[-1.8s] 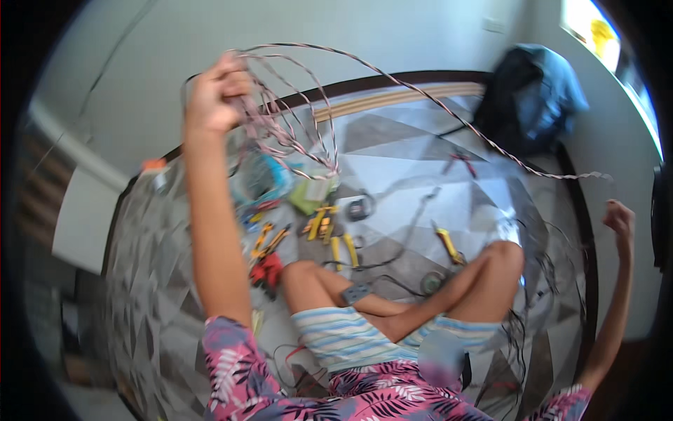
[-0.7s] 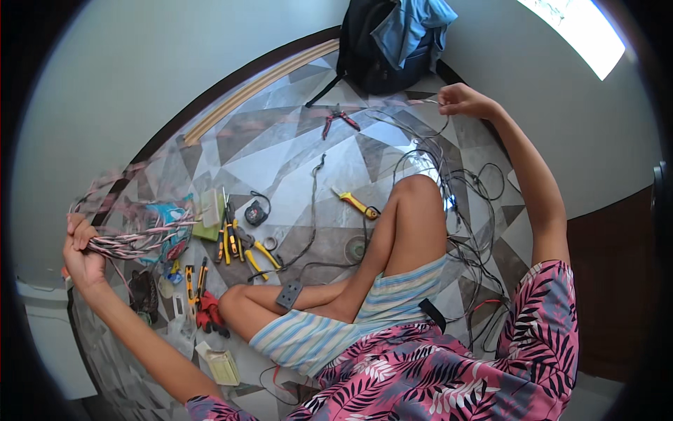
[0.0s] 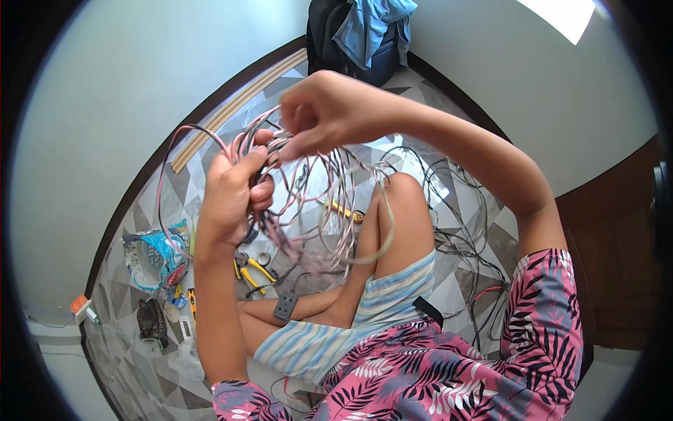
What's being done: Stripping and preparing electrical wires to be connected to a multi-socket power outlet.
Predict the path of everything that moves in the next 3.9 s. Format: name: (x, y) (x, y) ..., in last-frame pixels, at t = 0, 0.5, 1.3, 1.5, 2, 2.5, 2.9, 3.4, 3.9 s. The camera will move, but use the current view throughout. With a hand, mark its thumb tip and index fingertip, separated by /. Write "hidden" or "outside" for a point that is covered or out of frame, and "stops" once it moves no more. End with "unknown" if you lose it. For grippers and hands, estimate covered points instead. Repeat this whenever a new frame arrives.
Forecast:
pink and black twisted wire coil: (294, 195) (232, 220) (244, 232) (191, 197) (151, 184) (132, 210) (117, 236) (164, 248) (226, 232)
beige cable: (384, 226) (409, 164) (441, 72) (462, 222) (583, 256) (547, 298) (547, 298) hidden hidden
left hand: (262, 147)/(268, 139) (221, 195)/(213, 177) (194, 190)/(196, 183) (145, 161)/(148, 158) (85, 164)/(93, 155) unknown
right hand: (292, 153)/(309, 139) (359, 202)/(353, 192) (486, 131)/(469, 141) (534, 230)/(527, 226) (583, 261)/(578, 264) (460, 236)/(462, 213) (444, 222)/(447, 211) (409, 197)/(409, 189) (369, 168)/(381, 166)

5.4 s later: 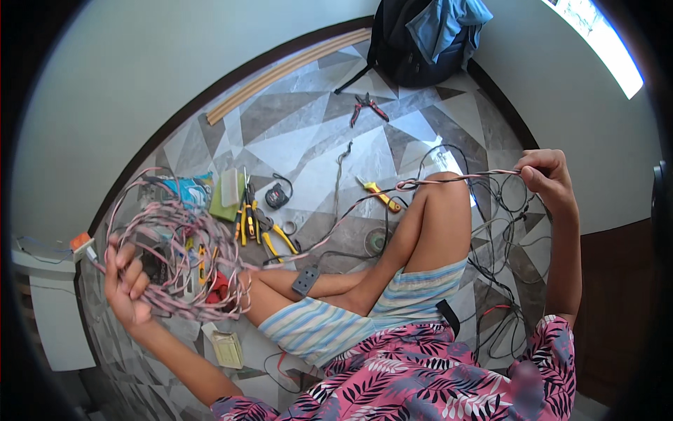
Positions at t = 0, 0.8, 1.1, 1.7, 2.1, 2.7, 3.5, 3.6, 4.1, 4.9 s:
pink and black twisted wire coil: (179, 258) (222, 314) (220, 309) (332, 222) (356, 197) (321, 206) (274, 249) (275, 250) (275, 278) (306, 298)
beige cable: hidden hidden hidden hidden hidden (488, 214) (417, 252) (416, 252) (386, 282) (405, 286)
left hand: (107, 252)/(113, 236) (158, 367)/(156, 349) (158, 359)/(153, 342) (300, 201)/(309, 193) (327, 167)/(332, 158) (238, 186)/(245, 175) (168, 279)/(174, 257) (168, 283)/(174, 262) (252, 319)/(265, 301) (327, 351)/(326, 341)
right hand: (524, 171)/(516, 175) (502, 216)/(493, 223) (474, 224)/(469, 223) (328, 207)/(336, 201) (374, 171)/(370, 162) (444, 223)/(446, 211) (428, 244)/(427, 233) (427, 244)/(426, 234) (404, 257)/(401, 256) (389, 205)/(389, 200)

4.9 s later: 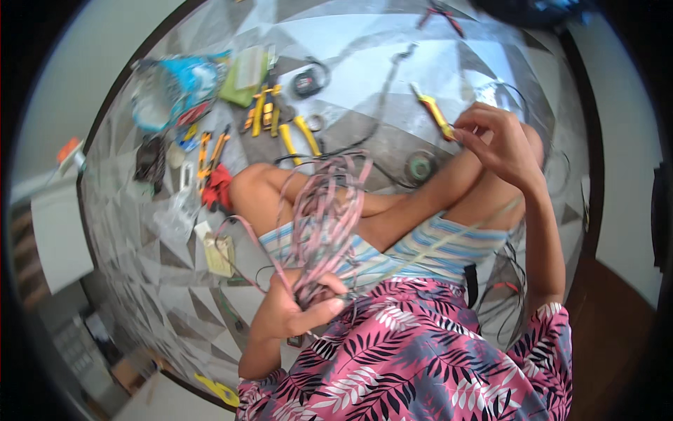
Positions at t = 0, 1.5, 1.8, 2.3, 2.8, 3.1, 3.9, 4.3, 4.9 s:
pink and black twisted wire coil: (324, 226) (321, 249) (327, 226) (322, 205) (326, 198) (333, 201) (328, 210) (322, 201) (318, 199)
red and black wire stripper: (440, 16) (450, 27) (526, 104) (410, 280) (392, 274) (383, 260) (416, 240) (431, 235) (424, 235)
beige cable: (447, 240) (456, 223) (454, 226) (451, 234) (453, 227) (457, 227) (489, 229) stops
left hand: (337, 304)/(339, 290) (357, 323)/(343, 314) (347, 298)/(347, 283) (337, 251)/(336, 233) (340, 255)/(337, 239) (351, 266)/(348, 251) (344, 276)/(333, 266) (339, 258)/(330, 250) (343, 255)/(343, 239)
right hand: (460, 133)/(460, 127) (451, 37)/(458, 42) (541, 140)/(504, 118) (402, 310)/(384, 293) (391, 304)/(378, 290) (381, 298)/(372, 277) (389, 261)/(387, 252) (415, 263)/(400, 231) (414, 256)/(404, 232)

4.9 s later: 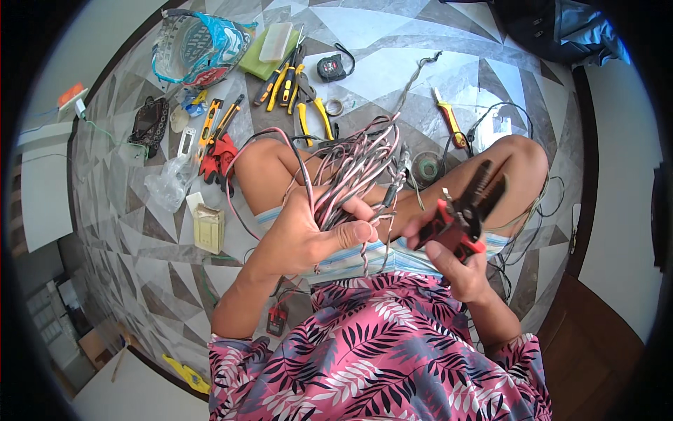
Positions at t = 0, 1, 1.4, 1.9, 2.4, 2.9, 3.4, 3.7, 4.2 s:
pink and black twisted wire coil: (352, 174) (375, 161) (376, 135) (377, 137) (390, 147) (366, 143) (286, 138) (268, 133) (281, 154)
red and black wire stripper: (460, 219) (490, 210) (448, 226) (416, 234) (419, 217) (459, 163) (452, 238) (483, 260) (535, 263)
left hand: (372, 232)/(369, 218) (396, 202)/(381, 209) (395, 175)/(384, 184) (407, 180)/(392, 185) (415, 195)/(403, 198) (374, 148)/(366, 162) (216, 110)/(237, 111) (179, 122)/(200, 112) (221, 153)/(235, 154)
right hand: (434, 243)/(427, 219) (453, 243)/(460, 182) (424, 260)/(422, 219) (403, 267)/(402, 228) (400, 249)/(400, 211) (437, 187)/(444, 164) (464, 247)/(470, 223) (496, 270)/(504, 247) (525, 262)/(539, 262)

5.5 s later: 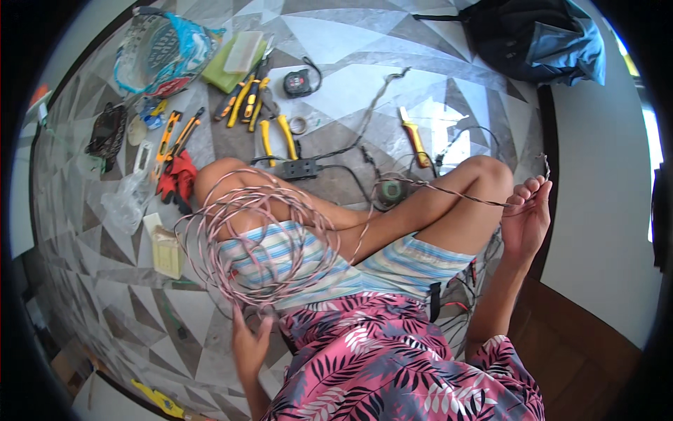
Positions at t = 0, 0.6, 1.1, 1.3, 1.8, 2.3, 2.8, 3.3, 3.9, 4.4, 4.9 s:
pink and black twisted wire coil: (261, 240) (262, 232) (279, 234) (281, 232) (280, 233) (279, 230) (276, 238) (274, 240) (264, 242) (259, 245) (256, 247)
left hand: (268, 317)/(239, 300) (436, 222)/(440, 216) (428, 235)/(430, 220) (428, 242)/(429, 228) (419, 247)/(416, 235) (418, 222)/(418, 208) (511, 396)/(533, 375) (504, 413)/(525, 397) (417, 240)/(423, 227) (407, 233)/(403, 228) (376, 214)/(384, 221)
right hand: (551, 188)/(541, 181) (526, 238)/(520, 235) (449, 245)/(452, 235) (448, 249)/(452, 242) (426, 249)/(431, 232) (433, 241)/(430, 233) (429, 231)/(430, 225) (429, 232)/(429, 225) (427, 241)/(431, 235) (427, 240)/(428, 237) (407, 243)/(410, 238)

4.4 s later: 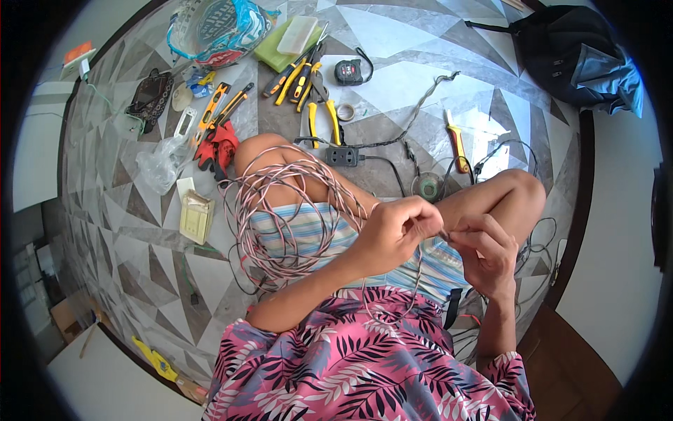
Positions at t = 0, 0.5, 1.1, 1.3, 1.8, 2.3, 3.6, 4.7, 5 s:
pink and black twisted wire coil: (292, 219) (290, 218) (294, 213) (287, 214) (310, 219) (333, 224) (317, 230) (279, 223) (266, 218)
left hand: (440, 230)/(436, 225) (413, 204)/(420, 214) (391, 172)/(409, 166) (415, 202)/(406, 211) (318, 144)/(329, 127) (244, 150)/(247, 127) (297, 138)/(301, 163) (341, 220)/(358, 211) (354, 243)/(373, 235)
right hand: (457, 241)/(459, 237) (438, 240)/(442, 235) (441, 232)/(442, 232) (439, 235)/(439, 231) (463, 204)/(456, 209) (408, 204)/(411, 166) (407, 154)/(400, 144) (353, 167)/(349, 176) (328, 184)/(325, 198)

